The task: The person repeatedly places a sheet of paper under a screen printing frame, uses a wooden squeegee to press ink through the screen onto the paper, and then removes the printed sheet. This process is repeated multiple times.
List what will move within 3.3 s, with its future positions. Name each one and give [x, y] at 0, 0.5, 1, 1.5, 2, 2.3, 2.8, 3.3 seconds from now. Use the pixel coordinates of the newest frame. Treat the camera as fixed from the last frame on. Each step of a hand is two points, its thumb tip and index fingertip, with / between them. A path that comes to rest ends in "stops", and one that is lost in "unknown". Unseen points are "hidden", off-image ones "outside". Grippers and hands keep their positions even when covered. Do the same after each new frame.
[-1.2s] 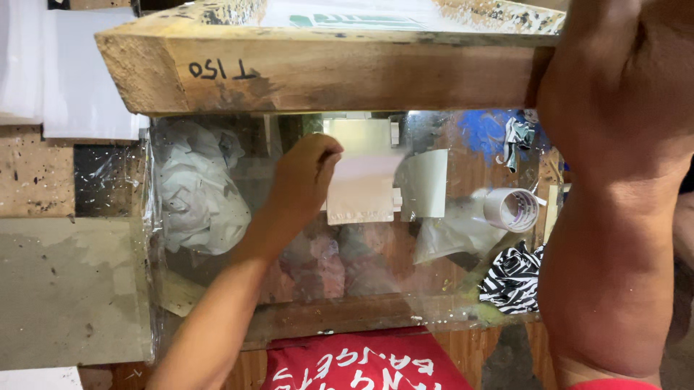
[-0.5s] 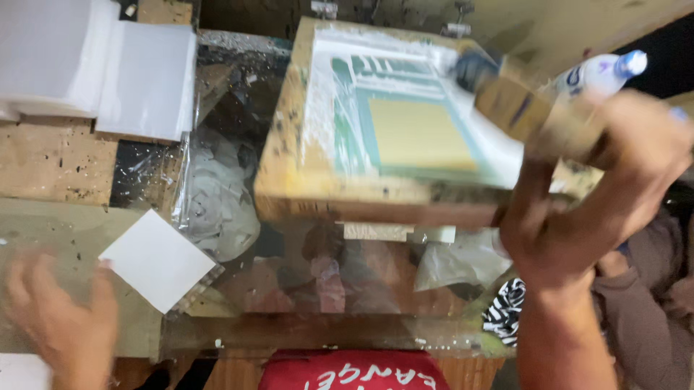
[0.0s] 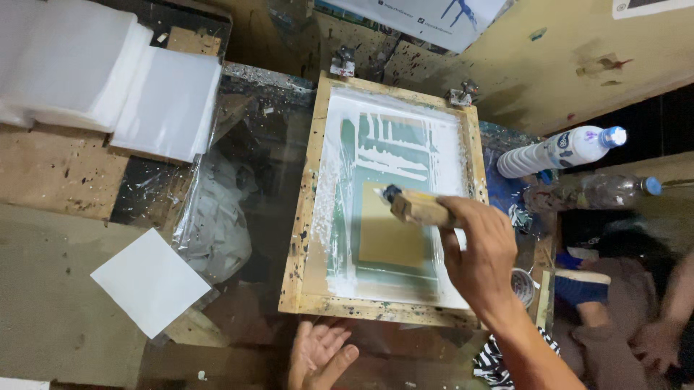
wooden squeegee: [418, 208] [374, 103] [382, 202] [382, 290] [374, 183] [381, 168] [368, 261] [368, 227]
left hand: [349, 347]/[321, 332] [350, 344]/[327, 315] [347, 344]/[324, 332] [345, 337]/[327, 323] [345, 335]/[328, 323] [342, 327]/[329, 319] [334, 315]/[325, 305] [333, 315]/[326, 308]
right hand: [444, 218]/[442, 202] [385, 118]/[378, 97] [392, 206]/[384, 193] [402, 304]/[391, 277] [390, 193]/[382, 172] [403, 185]/[389, 154] [389, 280]/[375, 245] [377, 242]/[376, 214]

